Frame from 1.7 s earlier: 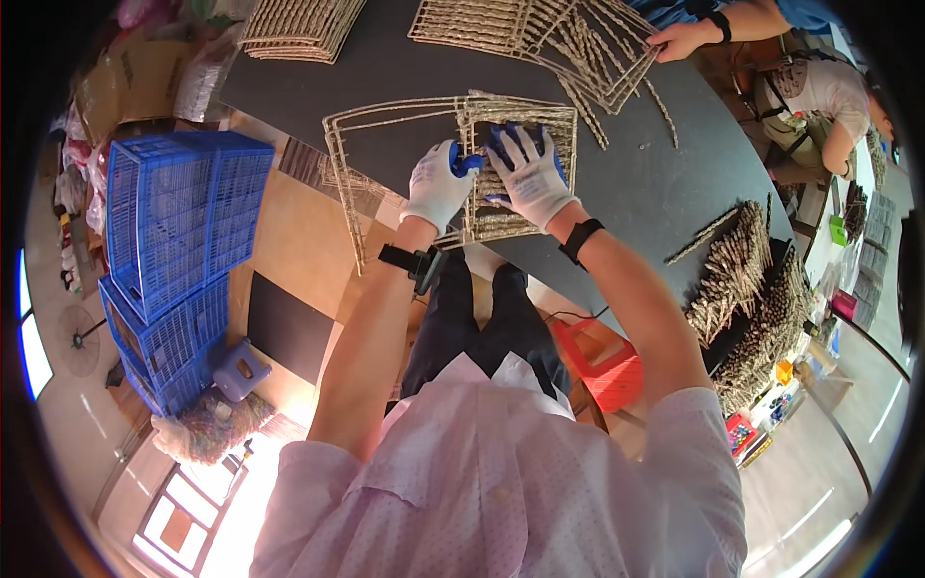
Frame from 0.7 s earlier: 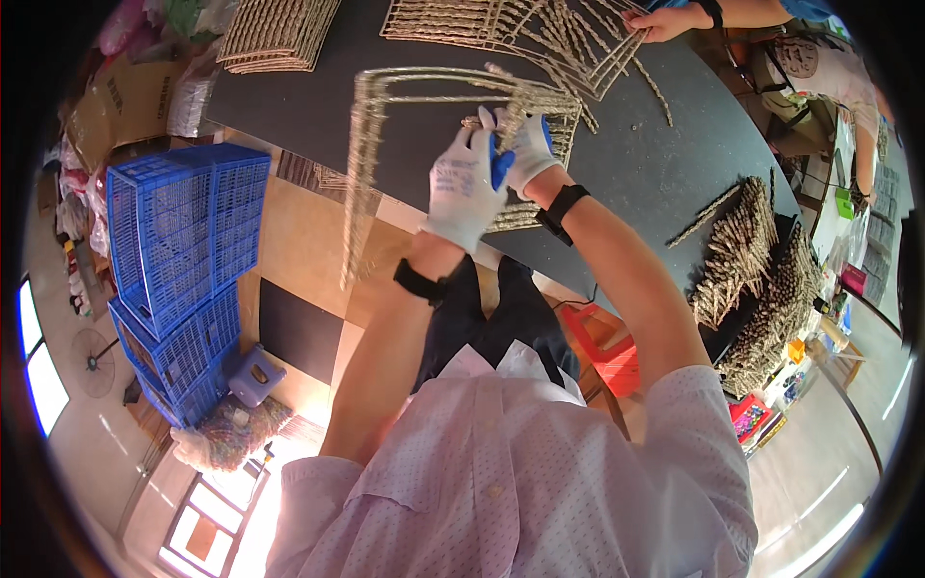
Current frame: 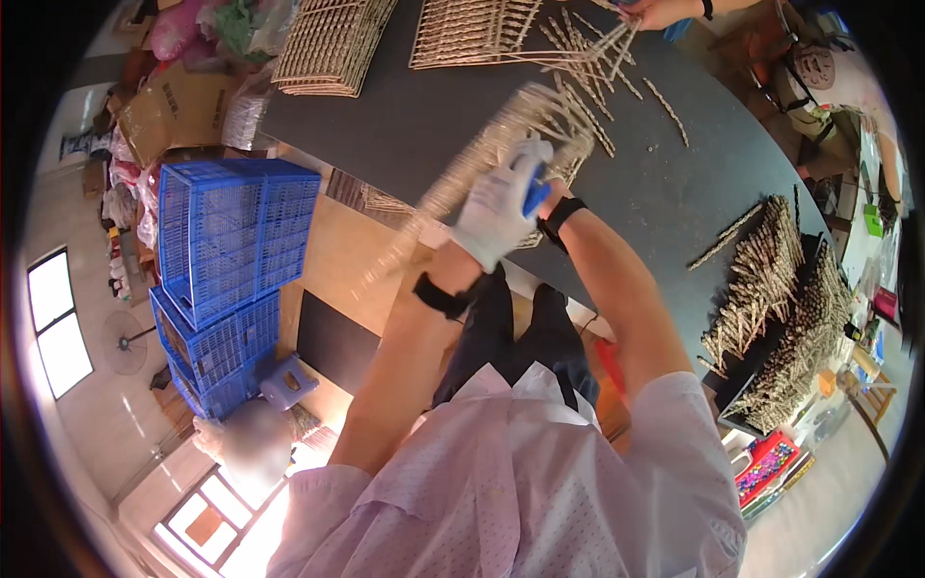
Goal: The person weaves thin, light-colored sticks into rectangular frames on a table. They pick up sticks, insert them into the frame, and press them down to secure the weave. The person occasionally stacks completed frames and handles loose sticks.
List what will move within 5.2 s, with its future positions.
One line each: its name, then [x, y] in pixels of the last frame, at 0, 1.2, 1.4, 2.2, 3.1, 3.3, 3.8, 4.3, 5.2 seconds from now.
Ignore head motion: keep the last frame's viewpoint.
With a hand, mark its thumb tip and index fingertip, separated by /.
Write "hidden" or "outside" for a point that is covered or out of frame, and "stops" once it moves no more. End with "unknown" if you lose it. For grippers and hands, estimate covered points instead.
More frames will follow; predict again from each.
stack of beige rectangular frames: [484, 173] [455, 167] [452, 159] [484, 177] [483, 185] [482, 189] [481, 205] [490, 188] [520, 203]
large bundle of beige sticks: [520, 156] [505, 149] [494, 144] [518, 160] [728, 397] [760, 421] [744, 393] hidden hidden
left hand: [543, 192]/[548, 156] [465, 158]/[460, 149] [464, 165]/[454, 144] [490, 181]/[483, 161] [485, 177]/[487, 156] [479, 179]/[478, 158] [480, 195]/[479, 173] [497, 187]/[493, 170] [542, 199]/[541, 184]
right hand: [500, 168]/[505, 142] [502, 181]/[503, 128] [486, 184]/[499, 130] [515, 205]/[519, 146] [751, 393]/[753, 389] [752, 413]/[765, 420] [721, 411]/[743, 384] [720, 417]/[748, 395] [717, 375]/[733, 356]

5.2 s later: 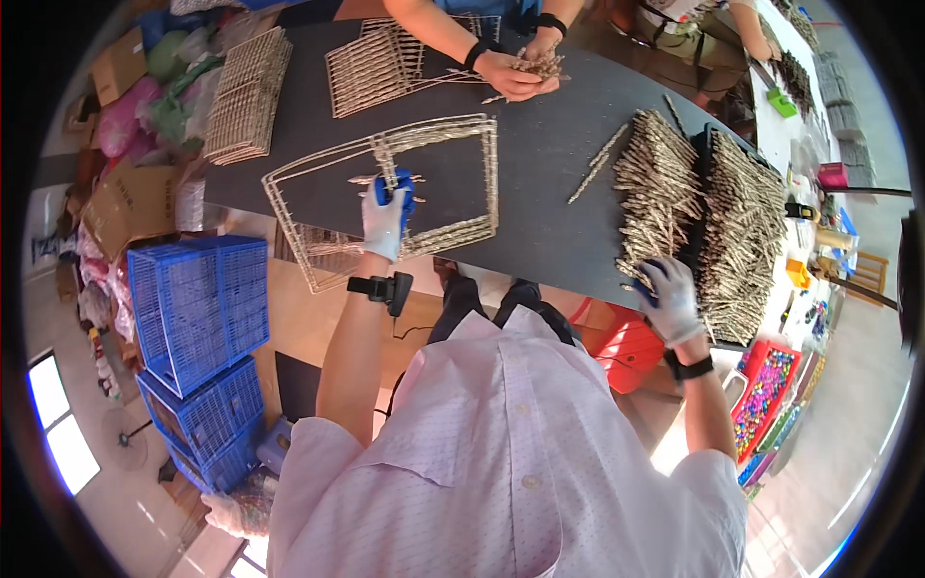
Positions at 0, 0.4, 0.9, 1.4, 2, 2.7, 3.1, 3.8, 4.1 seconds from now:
stack of beige rectangular frames: [390, 195] [424, 192] [391, 185] [391, 171] [393, 170] [370, 206] [379, 205] [417, 189] [445, 182]
small handful of beige sticks: [448, 234] [463, 247] [453, 233] [427, 227] [458, 211] [560, 161] [616, 274] [724, 289] hidden
few twisted beige sticks: hidden hidden hidden hidden hidden hidden hidden [475, 123] [513, 120]
left hand: [405, 185]/[404, 175] [442, 197]/[439, 174] [396, 166]/[395, 157] [398, 167]/[395, 154] [409, 151]/[407, 142] [379, 190]/[378, 179] [382, 196]/[384, 183] [433, 178]/[432, 169] [459, 177]/[456, 160]
right hand: [638, 290]/[645, 265] [445, 265]/[448, 251] [453, 249]/[438, 226] [437, 248]/[437, 228] [453, 231]/[439, 212] [550, 161]/[552, 157] [610, 278]/[618, 265] [705, 301]/[720, 276] [541, 169]/[513, 155]

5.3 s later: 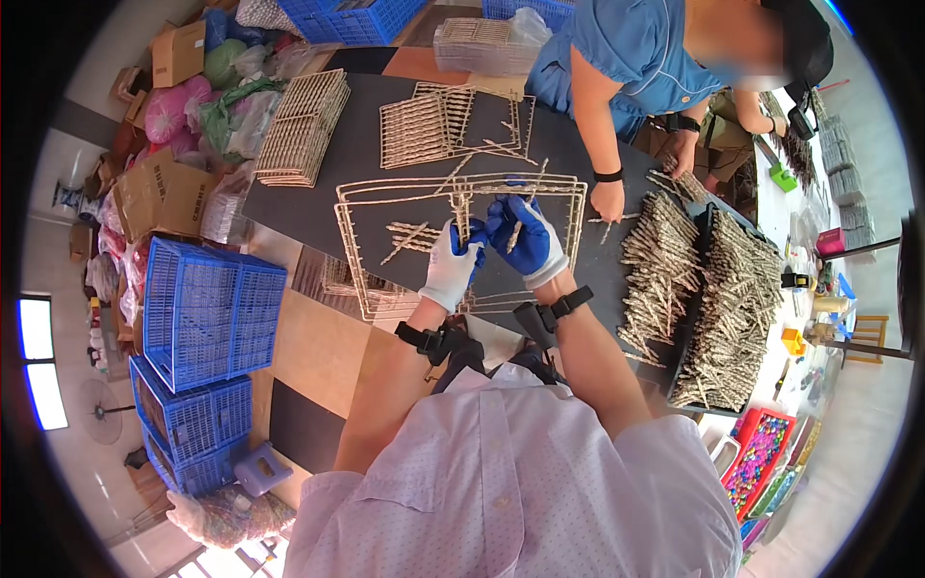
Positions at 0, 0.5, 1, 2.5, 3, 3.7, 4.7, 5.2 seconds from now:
stack of beige rectangular frames: [461, 243] [465, 234] [386, 228] [265, 393] [355, 315] [351, 292] hidden hidden
few twisted beige sticks: [520, 217] [510, 193] [600, 311] hidden hidden hidden hidden hidden
small bunch of beige sticks: [412, 237] [412, 237] [412, 237] [412, 237] [435, 239] [435, 236] [416, 239] [520, 284]
left hand: [477, 244]/[466, 224] [479, 237]/[465, 212] [389, 226]/[384, 211] [279, 358]/[271, 356] [338, 309]/[330, 306] [366, 285]/[363, 282] [340, 383]/[341, 382] [341, 346]/[342, 341]
right hand: [520, 199]/[512, 191] [518, 188]/[515, 196] [589, 339]/[583, 339] [438, 262]/[434, 244] [442, 248]/[445, 238] [446, 246]/[451, 232] [447, 267]/[436, 239] [539, 301]/[539, 290]

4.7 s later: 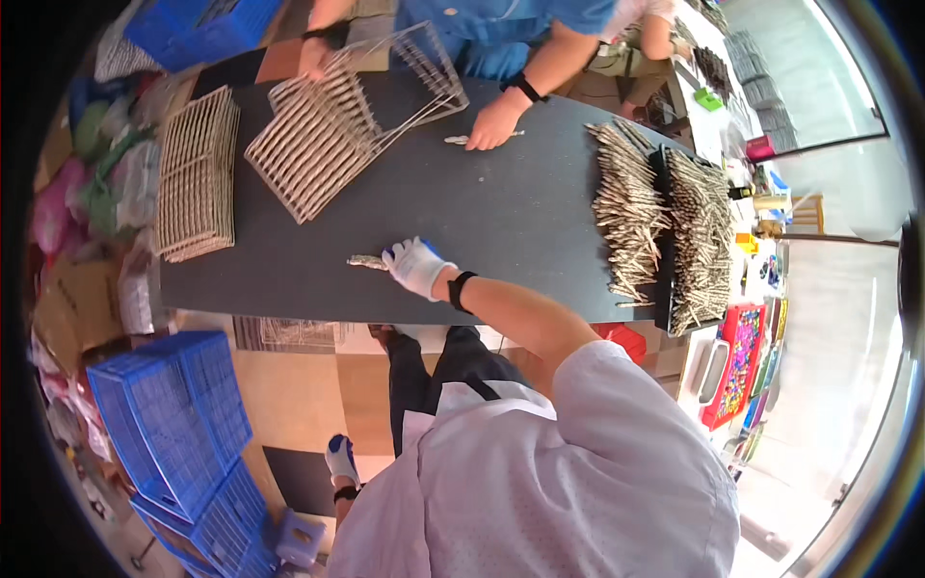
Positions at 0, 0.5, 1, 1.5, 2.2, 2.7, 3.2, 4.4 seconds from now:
stack of beige rectangular frames: [354, 123] [354, 123] [354, 123] [354, 123] [346, 191] [349, 177] [370, 182] [360, 232]
small bunch of beige sticks: [373, 262] [504, 276] [643, 271] hidden hidden hidden hidden hidden
left hand: [343, 437]/[343, 434] [328, 401]/[326, 395] [332, 382]/[328, 376] [322, 310]/[287, 290] [301, 227]/[262, 216] [282, 188]/[264, 177] [320, 204]/[299, 189] [373, 245]/[343, 230]
right hand: [417, 281]/[395, 254] [529, 287]/[524, 275] [640, 278]/[638, 261] [643, 288]/[649, 268] [351, 208]/[371, 186] [357, 194]/[381, 179] [368, 195]/[395, 183] [445, 232]/[443, 236]

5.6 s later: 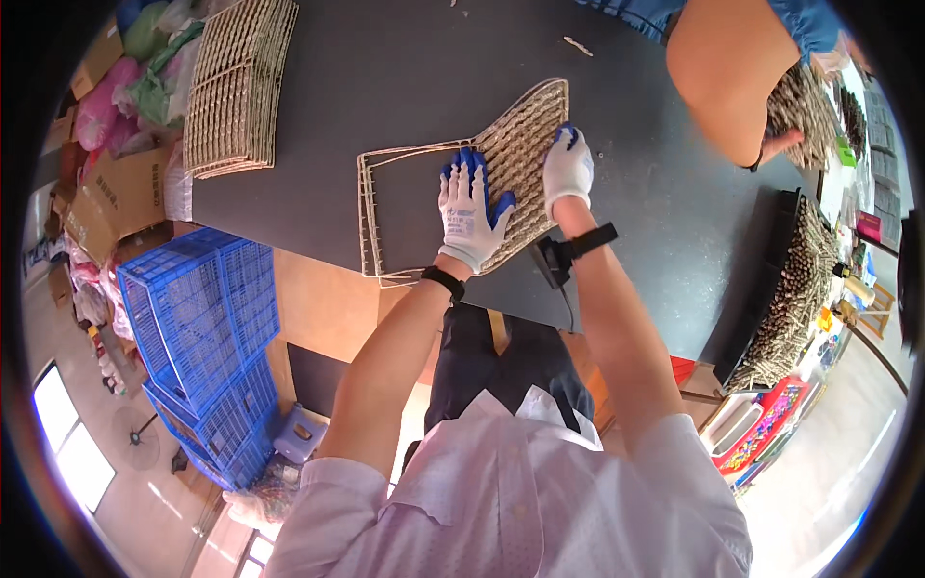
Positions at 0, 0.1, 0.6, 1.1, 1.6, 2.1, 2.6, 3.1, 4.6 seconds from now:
left hand: [504, 202]/[476, 162] [496, 195]/[472, 162] [494, 193]/[479, 164] [490, 192]/[477, 165] [496, 192]/[480, 164] [496, 208]/[461, 179] [486, 194]/[487, 185] [485, 203]/[461, 188] [501, 195]/[480, 180]
right hand: [571, 136]/[570, 137] [571, 146]/[571, 147] [561, 117]/[566, 118] [589, 189]/[591, 184] [590, 192]/[599, 187] [503, 197]/[507, 156] [502, 199]/[510, 154] [497, 199]/[507, 158] [512, 223]/[497, 160]

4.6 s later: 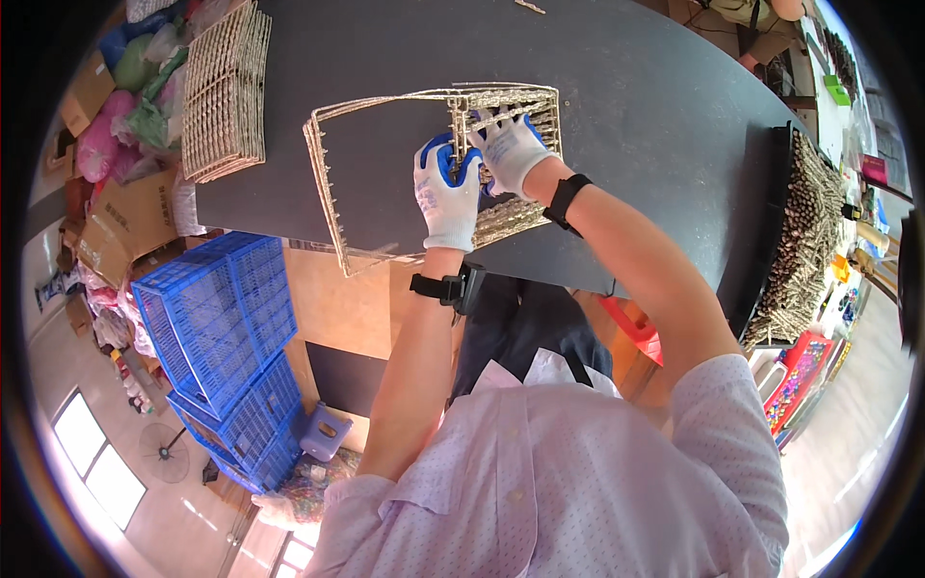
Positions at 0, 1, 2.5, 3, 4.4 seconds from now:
large bundle of beige sticks: [503, 152] [492, 129] [634, 115] [828, 196] [805, 173]
left hand: [474, 157]/[452, 145] [517, 191]/[497, 168] [437, 174]/[406, 162] [408, 167]/[404, 161] [412, 166]/[403, 153]
right hand: [494, 186]/[472, 127] [493, 142]/[485, 103] [611, 128]/[642, 80] [817, 203]/[837, 178] [808, 184]/[813, 160]

